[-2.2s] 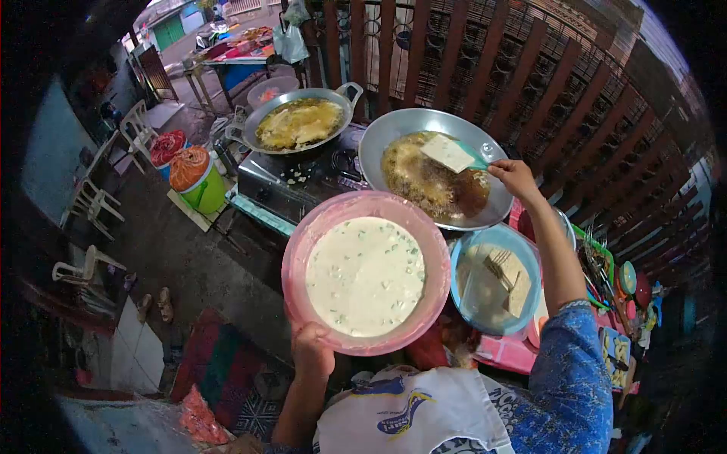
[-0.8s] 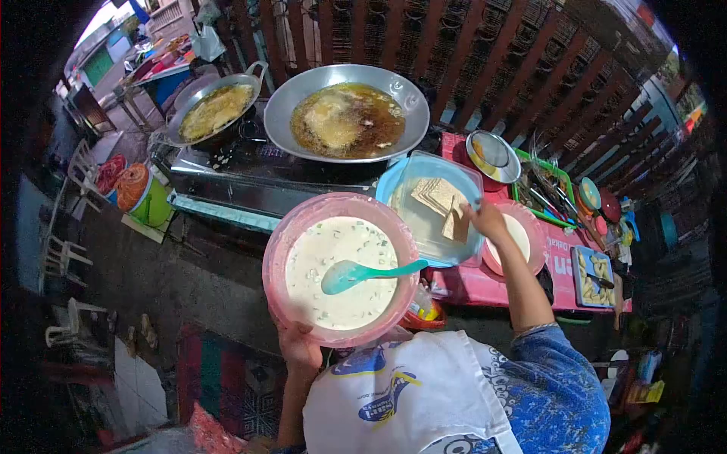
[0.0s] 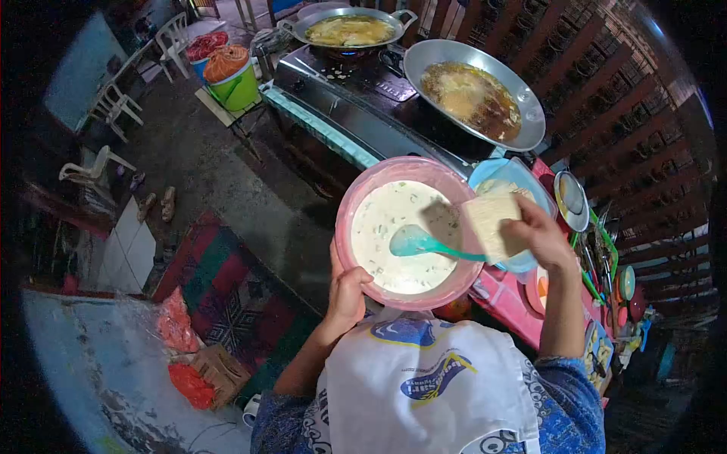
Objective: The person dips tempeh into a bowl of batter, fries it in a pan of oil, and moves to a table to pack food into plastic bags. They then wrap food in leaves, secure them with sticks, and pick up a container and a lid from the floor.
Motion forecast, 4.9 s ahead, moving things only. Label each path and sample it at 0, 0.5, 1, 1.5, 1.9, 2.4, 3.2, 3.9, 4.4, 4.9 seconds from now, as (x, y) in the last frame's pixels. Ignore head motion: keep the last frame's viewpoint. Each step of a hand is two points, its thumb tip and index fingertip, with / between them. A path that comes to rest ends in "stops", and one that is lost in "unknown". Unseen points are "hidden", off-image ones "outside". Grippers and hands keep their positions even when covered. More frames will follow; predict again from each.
pink bowl of scallion batter: (410, 234) (403, 227) (396, 213) (389, 208) (391, 203) (393, 197) stops
teal plastic spoon: (429, 244) (430, 227) (447, 230) (418, 226) (414, 198) (434, 168) (440, 195) (413, 190) (443, 191) (406, 198)
tempeh slice: (494, 226) (384, 249) (378, 233) (367, 226) (371, 207) (375, 216) hidden hidden hidden (366, 205)
left hand: (366, 274)/(351, 224) (364, 270)/(344, 220) (363, 259)/(337, 211) (359, 256)/(330, 208) unknown
right hand: (504, 223)/(496, 199) (463, 239)/(459, 217) (471, 230)/(470, 225) (444, 225)/(439, 219) (437, 196)/(430, 196) (476, 182)/(471, 166) (474, 196)/(471, 184) (457, 196)/(449, 182) (473, 187)/(472, 182) (431, 194)/(429, 189)

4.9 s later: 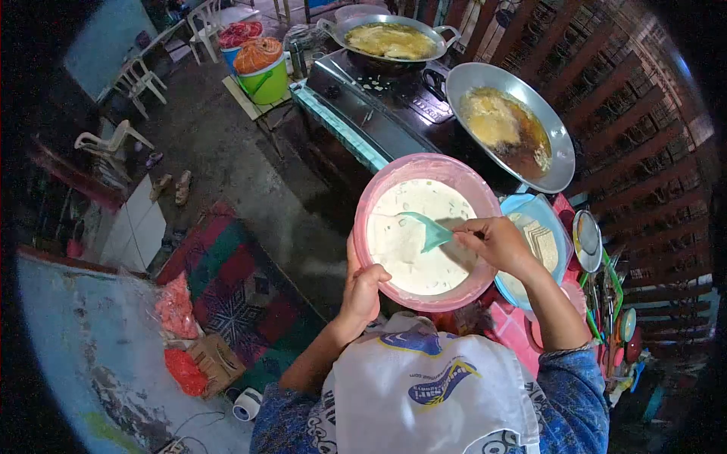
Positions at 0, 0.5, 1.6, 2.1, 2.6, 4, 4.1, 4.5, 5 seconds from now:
pink bowl of scallion batter: (427, 232) (425, 231) (440, 183) (414, 203) (432, 214) (443, 274) (445, 276) (451, 273) (444, 271)
teal plastic spoon: (436, 235) (441, 235) (550, 174) (548, 165) (556, 164) (491, 284) (493, 286) (495, 275) (504, 266)
tempeh slice: (398, 238) (396, 239) (510, 146) (526, 160) hidden hidden hidden hidden hidden
tempeh slice: hidden hidden (550, 251) (550, 251) (550, 251) (545, 265) (550, 266) (436, 283) (426, 283)
left hand: (386, 273)/(368, 216) (380, 271)/(364, 216) (378, 216)/(372, 163) (357, 235)/(349, 188) (368, 244)/(366, 199) (391, 307)/(387, 257) (394, 307)/(390, 256) (401, 305)/(393, 252) (396, 305)/(385, 251)
right hand: (461, 236)/(458, 229) (464, 239)/(463, 231) (569, 188)/(562, 189) (563, 175)/(566, 173) (577, 181)/(573, 182) (545, 266)/(554, 263) (549, 264)/(557, 262) (494, 286)/(505, 268) (535, 280)/(532, 270)

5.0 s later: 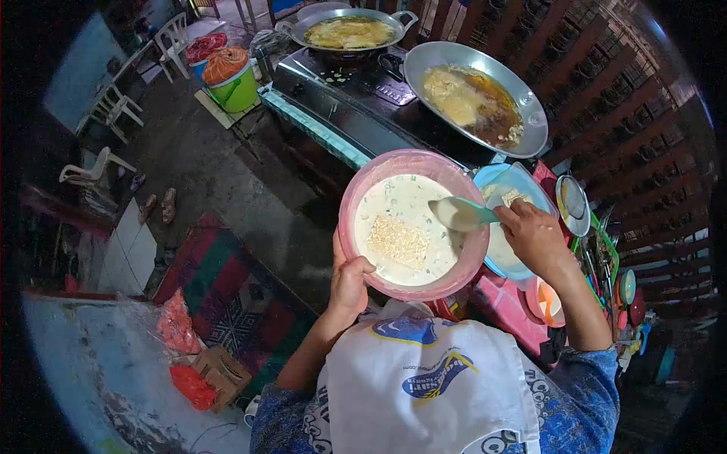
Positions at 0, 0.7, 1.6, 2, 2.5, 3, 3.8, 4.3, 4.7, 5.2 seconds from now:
pink bowl of scallion batter: (413, 225) (347, 224) (155, 171) (148, 150) (112, 162) (86, 186) (72, 257) (68, 270) (66, 269) (64, 264)
teal plastic spoon: (474, 213) (366, 223) (185, 150) (152, 129) (118, 148) (83, 174) (57, 242) (54, 260) stops
tempeh slice: (399, 242) (332, 237) hidden hidden hidden hidden hidden hidden hidden hidden
left hand: (368, 263)/(354, 213) (315, 271)/(291, 226) (145, 207)/(138, 197) (136, 178)/(133, 180) (105, 178)/(106, 183) (82, 199)/(85, 201) (73, 265)/(74, 264) (67, 271)/(69, 272) (65, 268)/(66, 270) (63, 255)/(65, 259)
right hand: (509, 222)/(503, 212) (386, 223)/(384, 215) (195, 132)/(198, 115) (158, 116)/(163, 109) (123, 135)/(123, 130) (87, 163)/(87, 160) (57, 234)/(58, 234) (54, 257)/(55, 260) stops

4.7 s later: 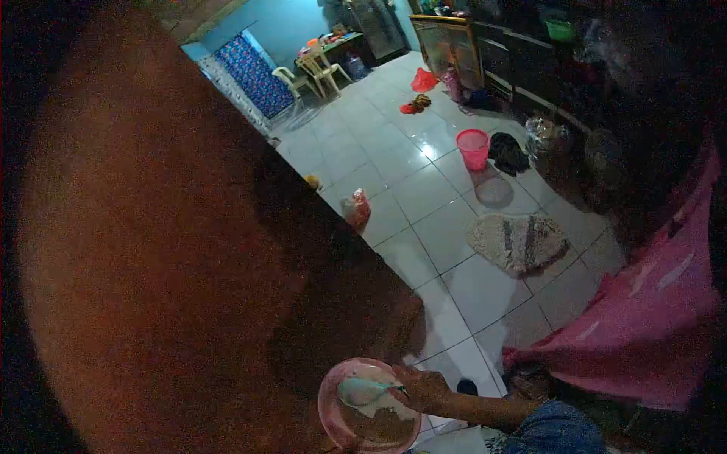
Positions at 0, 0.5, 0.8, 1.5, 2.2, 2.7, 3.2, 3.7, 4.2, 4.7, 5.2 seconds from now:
pink bowl of scallion batter: (369, 406) (359, 438) outside outside hidden hidden hidden hidden hidden hidden hidden
teal plastic spoon: (371, 390) (344, 425) outside outside hidden hidden hidden hidden hidden hidden hidden
left hand: (361, 418)/(364, 412) outside outside unknown
right hand: (389, 389)/(392, 366) (365, 420)/(365, 403) outside outside unknown

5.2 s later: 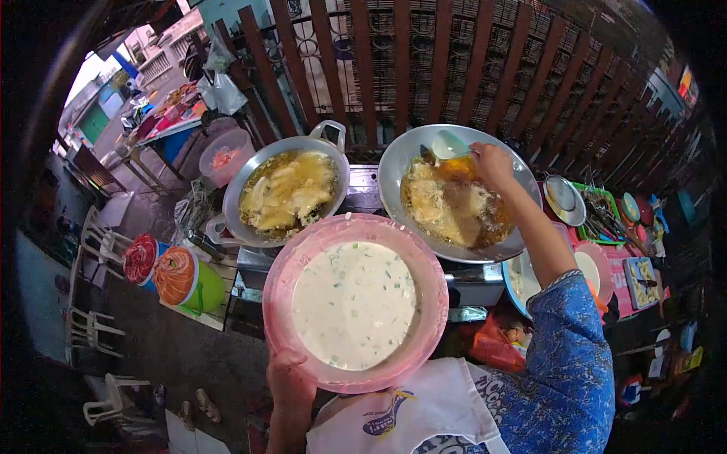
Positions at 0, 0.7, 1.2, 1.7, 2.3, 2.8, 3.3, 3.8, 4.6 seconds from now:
pink bowl of scallion batter: (356, 303) (388, 369) (526, 405) (614, 372) (633, 299) (619, 270) stops
teal plastic spoon: (456, 149) (421, 373) (550, 403) (619, 377) (645, 293) (625, 260) stops
left hand: (299, 357)/(295, 321) (322, 400)/(330, 369) (477, 418)/(487, 385) (598, 362)/(594, 347) (629, 309)/(622, 287) (616, 286)/(601, 276) (603, 317)/(595, 312) (612, 308)/(606, 313) (595, 386)/(590, 376)
right hand: (472, 150)/(473, 143) (451, 381)/(442, 364) (573, 400)/(576, 381) (639, 377)/(638, 370) (649, 291)/(646, 286) (630, 249)/(626, 243) (618, 314)/(615, 305) (617, 314)/(610, 311) (618, 297)/(625, 283)

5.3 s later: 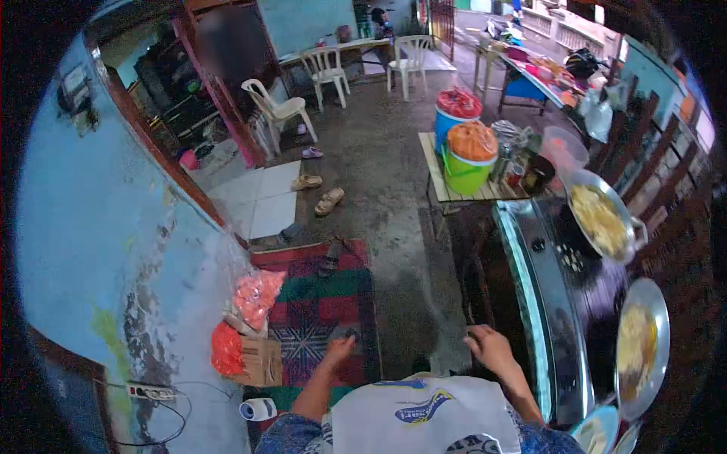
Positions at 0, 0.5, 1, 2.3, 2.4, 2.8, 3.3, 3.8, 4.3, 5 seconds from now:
clear plastic bag: hidden hidden hidden hidden hidden (520, 69) (520, 69) (520, 69) (530, 71) (536, 67)
left hand: (353, 338)/(350, 346) (311, 304)/(310, 313) (358, 120)/(365, 130) (479, 63)/(482, 61) (481, 60)/(484, 57) (502, 58)/(503, 55) (511, 60)/(512, 59) (522, 64)/(526, 64) (524, 68)/(531, 68) (536, 60)/(537, 61)
right hand: (470, 338)/(471, 329) (381, 216)/(380, 218) (397, 150)/(400, 153) (462, 77)/(463, 79) (471, 75)/(472, 77) (510, 61)/(511, 64) (528, 67)/(528, 68) (527, 67)/(527, 68) (528, 63)/(528, 64) (534, 64)/(535, 65)

